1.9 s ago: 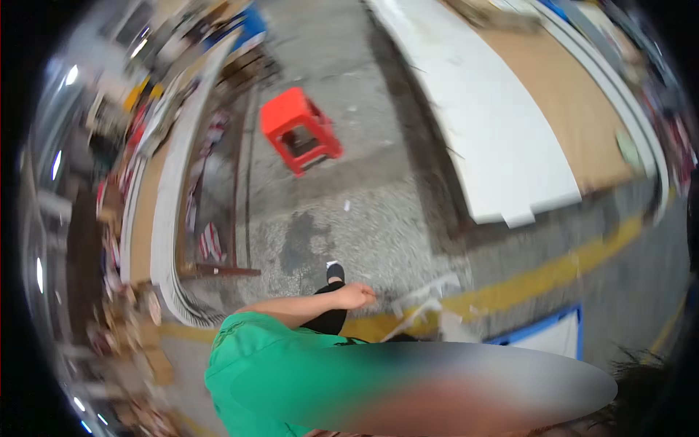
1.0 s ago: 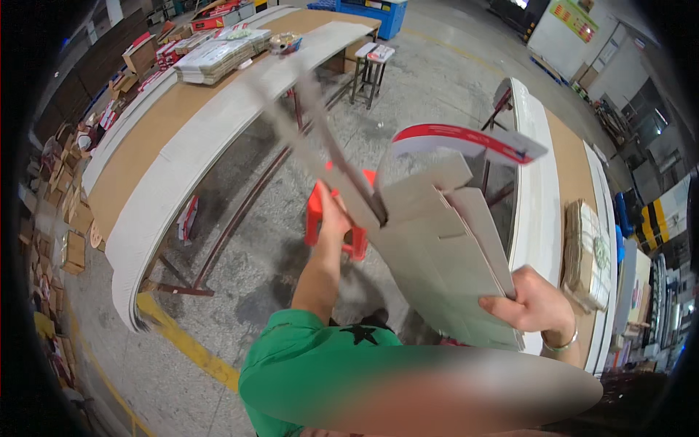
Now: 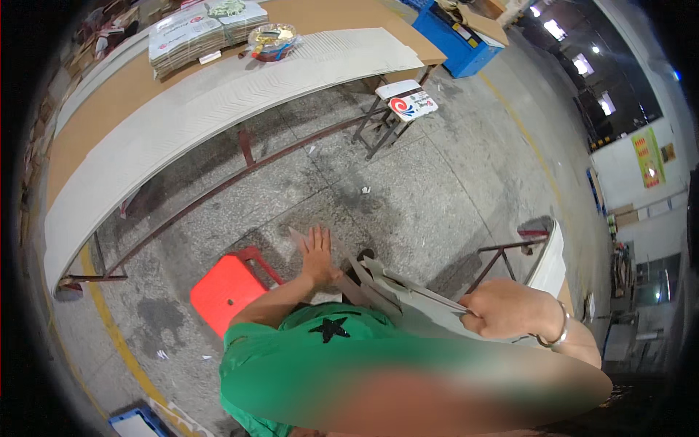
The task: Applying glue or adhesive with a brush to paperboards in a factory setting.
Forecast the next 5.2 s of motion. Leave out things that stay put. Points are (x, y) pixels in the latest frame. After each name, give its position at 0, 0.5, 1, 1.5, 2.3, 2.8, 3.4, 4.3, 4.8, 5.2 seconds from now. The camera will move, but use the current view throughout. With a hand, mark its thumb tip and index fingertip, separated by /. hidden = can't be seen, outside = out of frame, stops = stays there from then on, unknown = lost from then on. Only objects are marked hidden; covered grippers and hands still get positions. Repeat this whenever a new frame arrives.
stack of grey die-cut paperboards: (388, 293) (475, 88) (426, 16) (411, 20) (409, 18) (407, 21) (411, 26) (374, 65) (367, 61) (349, 64)
left hand: (342, 271)/(323, 230) (413, 136)/(408, 135) (374, 20)/(375, 22) (352, 27)/(352, 29) (375, 24)/(381, 11) (361, 21)/(361, 23) (367, 38)/(367, 44) (343, 71)/(342, 78) (326, 60)/(316, 54) (309, 90)/(304, 97)
right hand: (471, 318)/(480, 314) (575, 92)/(575, 85) (513, 13)/(519, 17) (463, 16)/(467, 17) (458, 14)/(459, 13) (455, 16)/(458, 17) (446, 9)/(446, 8) (384, 35)/(379, 33) (368, 34)/(366, 29) (353, 46)/(355, 45)

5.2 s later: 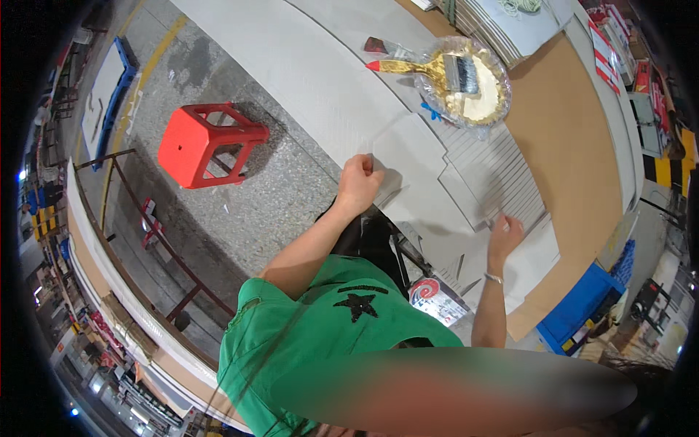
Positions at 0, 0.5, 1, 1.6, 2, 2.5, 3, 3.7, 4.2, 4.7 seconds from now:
stack of grey die-cut paperboards: (439, 224) (435, 207) (447, 221) (443, 227) (447, 229) (455, 230) (453, 237) stops
left hand: (377, 171)/(371, 165) (385, 183)/(375, 164) (380, 172)/(383, 173) (366, 161)/(363, 167) (369, 161)/(361, 168) (390, 172)/(375, 170) (391, 175)/(377, 175) (386, 167)/(371, 165) (375, 160)/(370, 166) (366, 153)/(365, 158)
right hand: (502, 217)/(506, 219) (438, 145)/(444, 139) (456, 155)/(460, 144) (531, 211)/(543, 206) (527, 210)/(546, 205) (527, 218)/(546, 212) (527, 220)/(545, 213) (528, 221)/(545, 217) (530, 225)/(546, 219) (533, 228)/(550, 219)

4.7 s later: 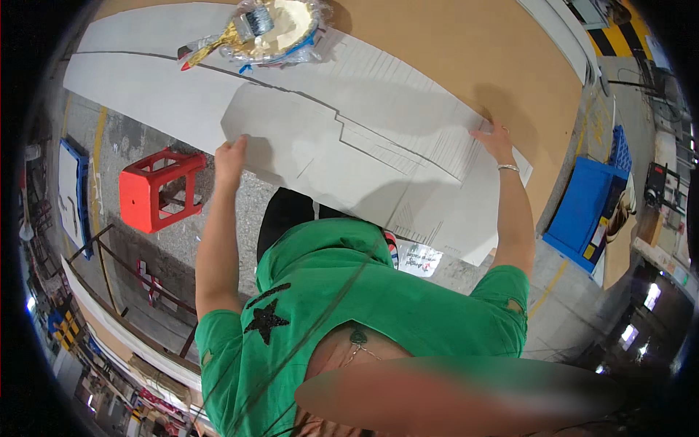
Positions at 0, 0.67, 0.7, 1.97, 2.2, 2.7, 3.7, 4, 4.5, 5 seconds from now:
stack of grey die-cut paperboards: (366, 177) (343, 164) (338, 163) (331, 156) (331, 157) (333, 158) (336, 162) (338, 162) (340, 164) (343, 167)
left hand: (240, 136)/(247, 141) (252, 142)/(255, 146) (253, 142)/(256, 145) (254, 139)/(262, 147) (252, 137)/(260, 143) (253, 136)/(257, 139) (259, 135)/(258, 141) (258, 135)/(256, 140) (262, 138)/(254, 143) (268, 141)/(268, 146)
right hand: (472, 133)/(491, 117) (444, 105)/(456, 95) (423, 100)/(433, 91) (300, 94)/(318, 92) (303, 96)/(323, 90) (306, 100)/(324, 96) (309, 101)/(329, 98) (310, 103)/(330, 96) (311, 103)/(330, 101) (317, 107)/(334, 105)

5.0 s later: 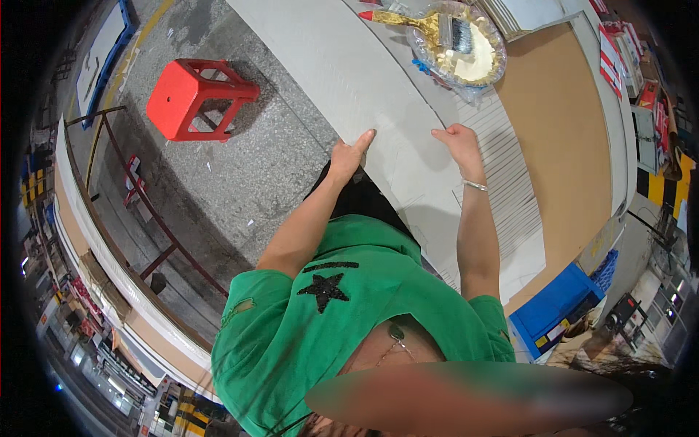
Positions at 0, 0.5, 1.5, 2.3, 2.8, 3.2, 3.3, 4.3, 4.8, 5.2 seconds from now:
left hand: (372, 133)/(359, 133) (371, 135)/(359, 139) (375, 139)/(359, 136) (385, 154)/(364, 151) (382, 153)/(366, 157) (384, 159)/(368, 155) (384, 160)/(369, 157) (385, 166)/(364, 161) (388, 165)/(360, 162) (386, 165)/(358, 164)
right hand: (433, 132)/(448, 141) (436, 136)/(450, 145) (437, 143)/(451, 151) (444, 145)/(454, 151) (444, 150)/(456, 159) (447, 155)/(459, 163) (447, 154)/(458, 162) (451, 154)/(458, 160) (450, 157)/(458, 165) (449, 158)/(458, 166)

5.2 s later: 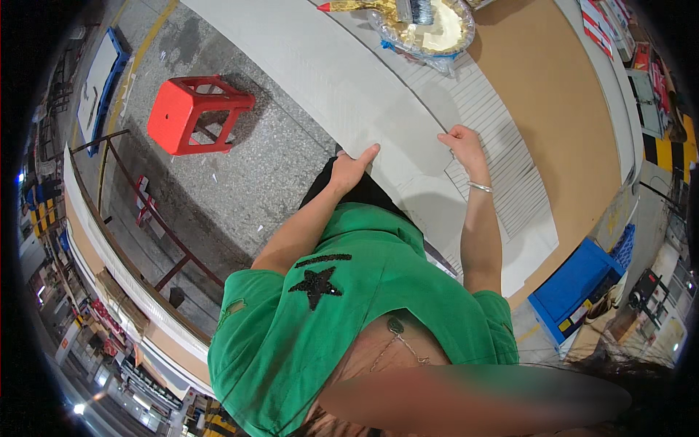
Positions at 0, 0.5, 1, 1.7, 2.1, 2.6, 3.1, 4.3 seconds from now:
stack of grey die-cut paperboards: (431, 197) (432, 197) (432, 199) (432, 199) (427, 201) (409, 158) stops
yellow brush with red tip: (384, 5) (384, 5) (384, 5) (384, 5) (384, 5) (384, 5) (443, 1) (454, 15)
left hand: (375, 151)/(351, 156) (377, 150)/(359, 156) (384, 158)/(364, 155) (383, 160)/(362, 159) (384, 163)/(363, 163) (385, 165)/(373, 162) (370, 181)/(359, 181) (332, 30)/(329, 35)
right hand: (438, 137)/(449, 144) (441, 141)/(453, 148) (444, 145)/(455, 152) (446, 146)/(456, 153) (446, 146)/(454, 152) (428, 50)/(439, 45) outside (462, 10)/(461, 18)

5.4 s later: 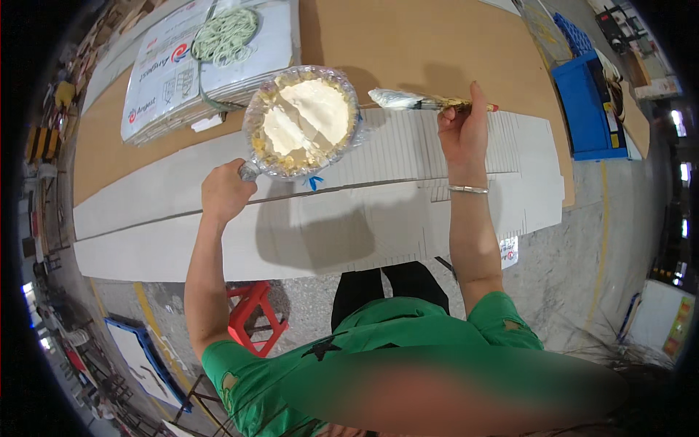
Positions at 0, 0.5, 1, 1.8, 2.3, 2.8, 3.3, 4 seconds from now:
plastic-lined glue pan with handle: (304, 120) (492, 162) (511, 176) (517, 182) stops
yellow brush with red tip: (431, 103) (564, 184) (566, 232) (516, 277) (499, 263) (503, 259) (508, 257) (519, 253)
left hand: (249, 185)/(248, 175) (430, 161)/(431, 152) (464, 165)/(463, 156) (447, 236)/(460, 197) (452, 219)/(463, 200) (461, 224)/(468, 203) stops
right hand: (480, 85)/(464, 93) (592, 195)/(582, 188) (588, 248)/(582, 241) (536, 290)/(530, 285) (516, 273)/(512, 271) (516, 267)/(513, 266) (523, 262)/(519, 262) (535, 253)/(530, 253)

